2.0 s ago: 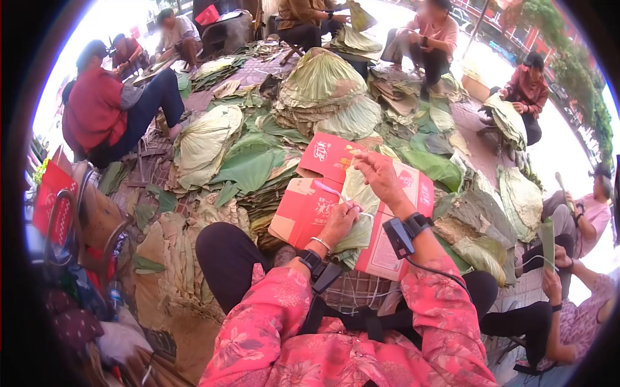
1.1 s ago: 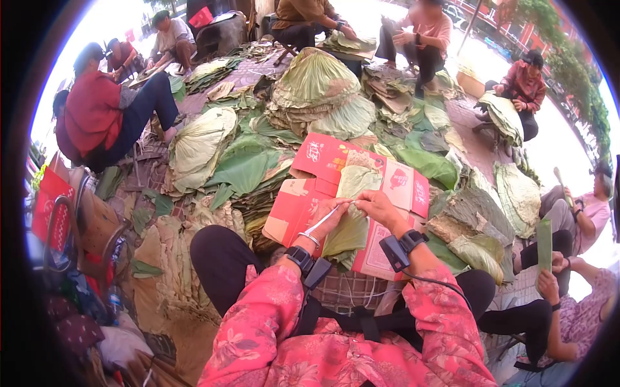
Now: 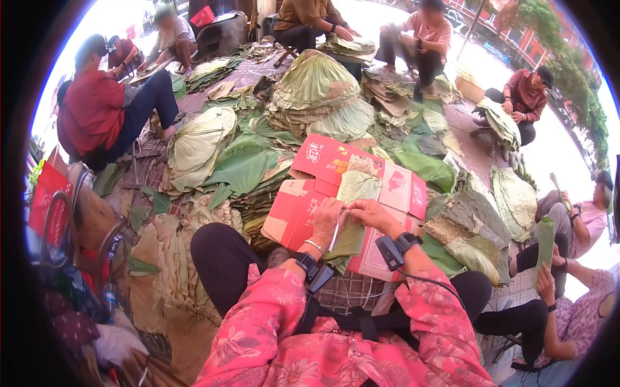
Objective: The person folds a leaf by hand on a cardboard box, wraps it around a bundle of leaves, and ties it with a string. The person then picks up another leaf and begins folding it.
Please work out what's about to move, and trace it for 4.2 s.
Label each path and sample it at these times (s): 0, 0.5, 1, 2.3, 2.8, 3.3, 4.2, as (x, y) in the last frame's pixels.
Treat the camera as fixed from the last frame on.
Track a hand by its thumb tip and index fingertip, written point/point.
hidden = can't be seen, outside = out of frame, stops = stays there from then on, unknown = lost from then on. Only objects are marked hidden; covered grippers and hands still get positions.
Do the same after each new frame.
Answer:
right hand: (351, 212)/(346, 212) (355, 210)/(357, 209) (356, 213)/(358, 214) (360, 217)/(360, 213) (356, 222)/(357, 218) (352, 220)/(352, 216) (352, 219)/(352, 219)

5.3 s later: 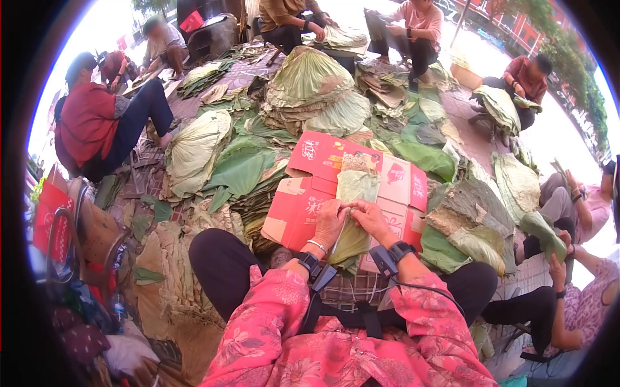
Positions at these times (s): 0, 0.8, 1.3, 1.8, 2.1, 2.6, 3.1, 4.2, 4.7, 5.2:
pale green wrapped leaf bundle: (354, 211) (355, 213) (356, 203) (356, 202) (357, 202) (360, 199) (357, 210) hidden (464, 350) (461, 342)
left hand: (346, 210)/(342, 209) (341, 214)/(333, 206) (360, 245)/(355, 218) (348, 211)/(347, 203) (359, 235)/(359, 208) (357, 234)/(352, 208) (352, 224)/(348, 207) (330, 239)/(328, 234) (319, 224)/(328, 217) (323, 231)/(326, 224)
right hand: (350, 211)/(347, 209) (367, 210)/(368, 206) (344, 196)/(347, 176) (350, 181)/(355, 166) (345, 188)/(350, 172) (358, 185)/(369, 168) (369, 216)/(388, 207) (460, 337)/(463, 337) (486, 314)/(493, 309) (497, 299)/(504, 293)

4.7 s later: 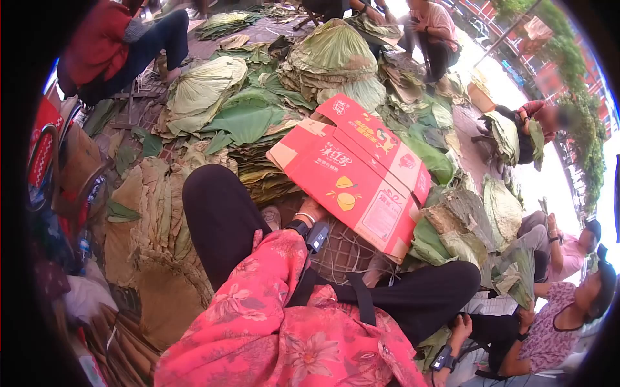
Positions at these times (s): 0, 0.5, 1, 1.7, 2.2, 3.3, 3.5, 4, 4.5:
stack of gray-brown and green leaves: (452, 224) (452, 224) (452, 224) (452, 224) (457, 227) (376, 165) (374, 167) (369, 168) (367, 170)
left hand: (323, 188)/(332, 184) (325, 196)/(328, 190) (321, 211)/(324, 210) (355, 254)/(355, 257) (362, 260)/(362, 262) (323, 137)/(330, 135) (336, 121)/(337, 116) (349, 192)/(348, 169) (341, 179)/(345, 168)
right hand: (459, 316)/(465, 313) (474, 302)/(481, 298) (476, 288)/(482, 283) (487, 285)/(504, 271) (499, 266)/(501, 262) (366, 211)/(367, 207) (357, 209)/(356, 199) (353, 209)/(356, 196) (389, 191)/(406, 174)

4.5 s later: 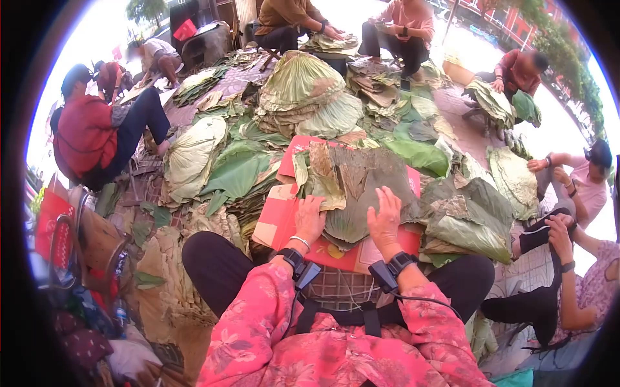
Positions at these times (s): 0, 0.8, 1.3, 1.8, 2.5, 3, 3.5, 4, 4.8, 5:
stack of gray-brown and green leaves: (358, 190) (346, 189) (346, 189) (344, 188) (344, 190) (341, 188) (348, 185) (340, 190) (338, 189) (344, 192)
left hand: (324, 211)/(324, 200) (317, 195)/(313, 181) (325, 185)/(317, 188) (285, 192)/(279, 181) (326, 208)/(324, 202) (302, 205)/(299, 200) (284, 185)/(278, 182) (269, 202)/(264, 196) (319, 207)/(305, 192) (322, 210)/(306, 191)
right hand: (371, 209)/(382, 188) (333, 228)/(340, 206) (335, 227)/(341, 207) (334, 229)/(341, 207) (335, 229)/(341, 209) (311, 221)/(313, 203) (310, 223)/(311, 202) (310, 225)/(304, 208) (331, 212)/(334, 192) (350, 216)/(357, 196)

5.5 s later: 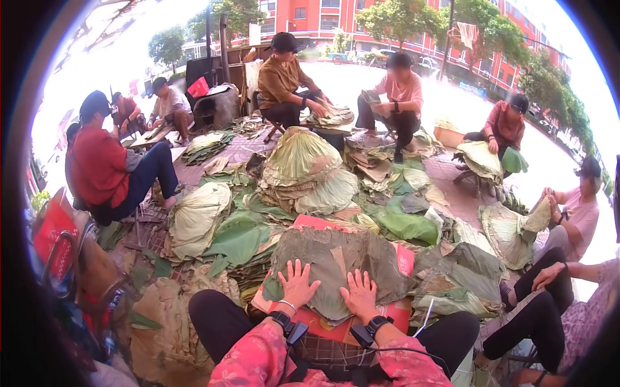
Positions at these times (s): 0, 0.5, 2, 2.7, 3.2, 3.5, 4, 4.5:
left hand: (318, 282)/(306, 264) (340, 293)/(335, 275) (335, 294)/(334, 281) (341, 293)/(336, 279) (341, 293)/(338, 279) (341, 293)/(338, 281) (340, 295)/(335, 281) (341, 293)/(336, 275)
right hand: (342, 290)/(351, 273) (351, 287)/(359, 271) (349, 300)/(350, 294) (370, 289)/(385, 279) (402, 287)/(400, 288) (351, 301)/(358, 282) (353, 298)/(361, 287) (396, 292)/(405, 291)

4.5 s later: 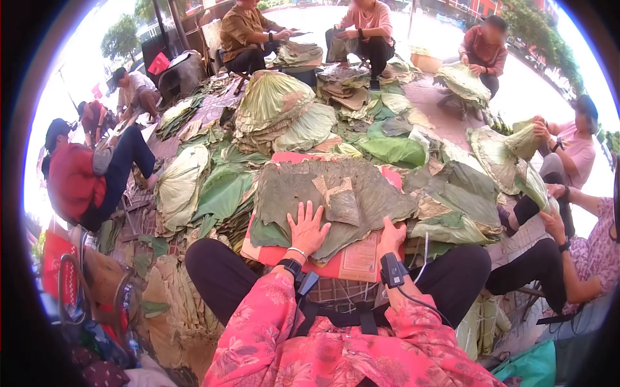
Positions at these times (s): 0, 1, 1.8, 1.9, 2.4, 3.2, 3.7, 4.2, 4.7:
stack of gray-brown and green leaves: (329, 203) (328, 201) (326, 202) (327, 202) (327, 205) (329, 206) (330, 203) (308, 202) (328, 204)
left hand: (329, 226)/(320, 207) (323, 233)/(319, 212) (326, 226)/(320, 205) (326, 232)/(325, 212) (329, 223)/(319, 206) (356, 231)/(357, 209) (354, 230)/(352, 210) (345, 231)/(346, 216) (353, 230)/(353, 212)
right hand: (387, 217)/(396, 216) (297, 244)/(298, 225) (323, 233)/(326, 221) (321, 237)/(323, 226) (378, 216)/(379, 221) (384, 225)/(386, 229) (374, 216)/(380, 212) (349, 225)/(349, 214) (377, 212)/(376, 209)

